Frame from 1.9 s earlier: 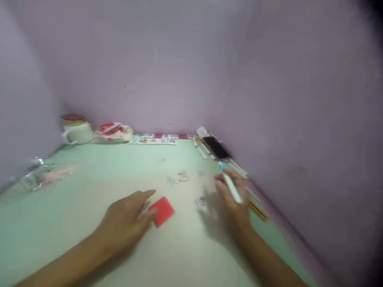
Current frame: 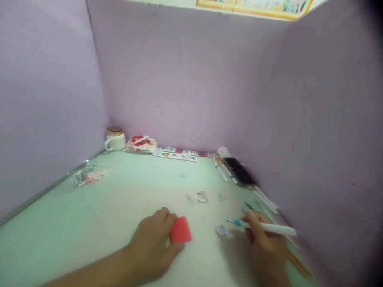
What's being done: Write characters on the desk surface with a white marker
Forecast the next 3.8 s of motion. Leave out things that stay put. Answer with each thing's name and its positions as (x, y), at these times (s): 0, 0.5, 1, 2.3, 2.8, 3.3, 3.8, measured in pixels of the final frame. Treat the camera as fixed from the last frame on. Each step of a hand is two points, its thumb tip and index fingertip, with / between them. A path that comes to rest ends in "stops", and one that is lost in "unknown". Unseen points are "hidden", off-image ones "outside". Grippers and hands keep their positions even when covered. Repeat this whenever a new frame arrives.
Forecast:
white marker with blue tip: (263, 227) (264, 226) (268, 229) (261, 225) (262, 225) (262, 225) (257, 234)
left hand: (177, 241)/(177, 229) (178, 237)/(176, 227) (178, 238)/(177, 227) (176, 241)/(176, 228) (177, 244)/(176, 225) (174, 244)/(174, 229) (169, 237)/(171, 229)
right hand: (249, 211)/(244, 225) (252, 210)/(247, 224) (252, 211)/(247, 224) (243, 211)/(243, 217) (247, 210)/(245, 224) (254, 209)/(243, 223) (238, 216)/(240, 239)

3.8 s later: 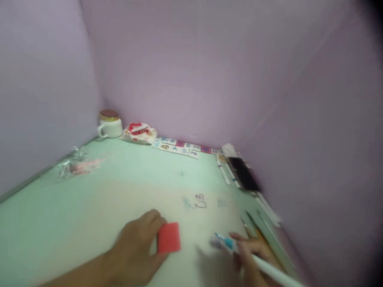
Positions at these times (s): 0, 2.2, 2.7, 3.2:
red square block: (169, 238) (169, 227) (171, 226) (166, 225)
white marker with blue tip: (260, 264) hidden hidden (245, 240)
left hand: (160, 245)/(163, 235) (162, 235)/(163, 222) (163, 237)/(163, 220) (165, 234)/(164, 218)

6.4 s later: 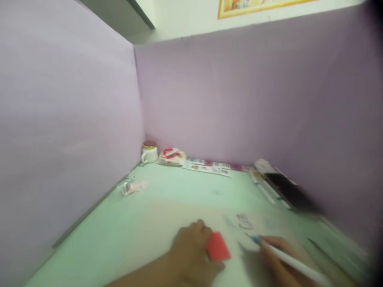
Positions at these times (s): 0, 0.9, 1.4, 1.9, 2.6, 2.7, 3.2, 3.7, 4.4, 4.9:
white marker with blue tip: (287, 259) (275, 253) (269, 253) (268, 254) (273, 252) (274, 252) (272, 257) (273, 258) (272, 253) (276, 256)
left hand: (222, 268)/(209, 244) (218, 258)/(213, 240) stops
right hand: (259, 241)/(259, 243) (250, 237)/(252, 246) (246, 241)/(248, 247) (244, 240)/(248, 252) (249, 237)/(253, 249) (250, 237)/(254, 249) (247, 241)/(252, 253) (247, 243)/(255, 260) (248, 238)/(253, 252) (251, 241)/(259, 257)

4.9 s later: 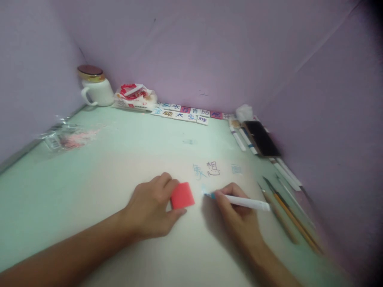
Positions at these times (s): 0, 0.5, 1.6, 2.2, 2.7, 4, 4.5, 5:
white marker with blue tip: (238, 201) (235, 200) (248, 204) (241, 200) (241, 200) (237, 197) (241, 202) (240, 203)
right hand: (217, 191)/(221, 202) (214, 189)/(216, 200) (225, 189)/(227, 200) (220, 187)/(221, 196) (220, 188)/(221, 196) (218, 186)/(219, 195) (220, 189)/(221, 198) (219, 191)/(223, 203)

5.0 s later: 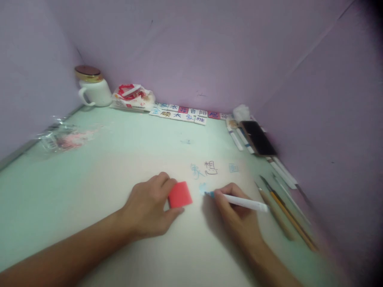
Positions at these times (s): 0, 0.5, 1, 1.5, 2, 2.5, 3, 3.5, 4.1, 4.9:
white marker with blue tip: (237, 201) (238, 200) (241, 215) (232, 213) (233, 212) (236, 211) (242, 209) (250, 208) (295, 199) (293, 197)
right hand: (216, 190)/(220, 202) (216, 188)/(218, 198) (217, 201)/(219, 210) (210, 202)/(212, 209) (212, 202)/(214, 209) (215, 199)/(217, 209) (220, 196)/(222, 206) (226, 195)/(228, 204) (281, 177)/(268, 177) (281, 181)/(258, 173)

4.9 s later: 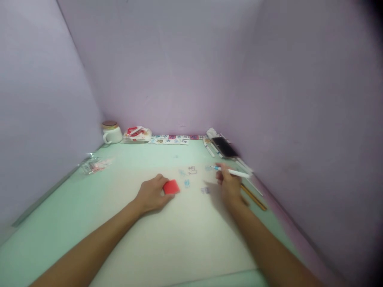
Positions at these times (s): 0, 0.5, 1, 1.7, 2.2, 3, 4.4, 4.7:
red square block: (171, 187) (171, 188) (172, 188) (171, 189) (172, 189) (172, 189) (179, 202) (179, 202)
white marker with blue tip: (232, 171) (226, 172) (232, 172) (230, 173) (230, 172) (229, 172) (226, 178) (226, 178)
left hand: (171, 193)/(169, 186) (171, 194)/(170, 186) (171, 194)/(169, 186) (171, 195)/(170, 186) (171, 196)/(170, 187) (171, 196)/(170, 187) (176, 210)/(177, 199) (176, 211)/(177, 199)
right hand: (221, 163)/(216, 164) (216, 164)/(211, 171) (226, 162)/(218, 169) (222, 163)/(219, 171) (221, 164)/(219, 172) (221, 164)/(219, 172) (212, 170)/(212, 169) (211, 171)/(212, 169)

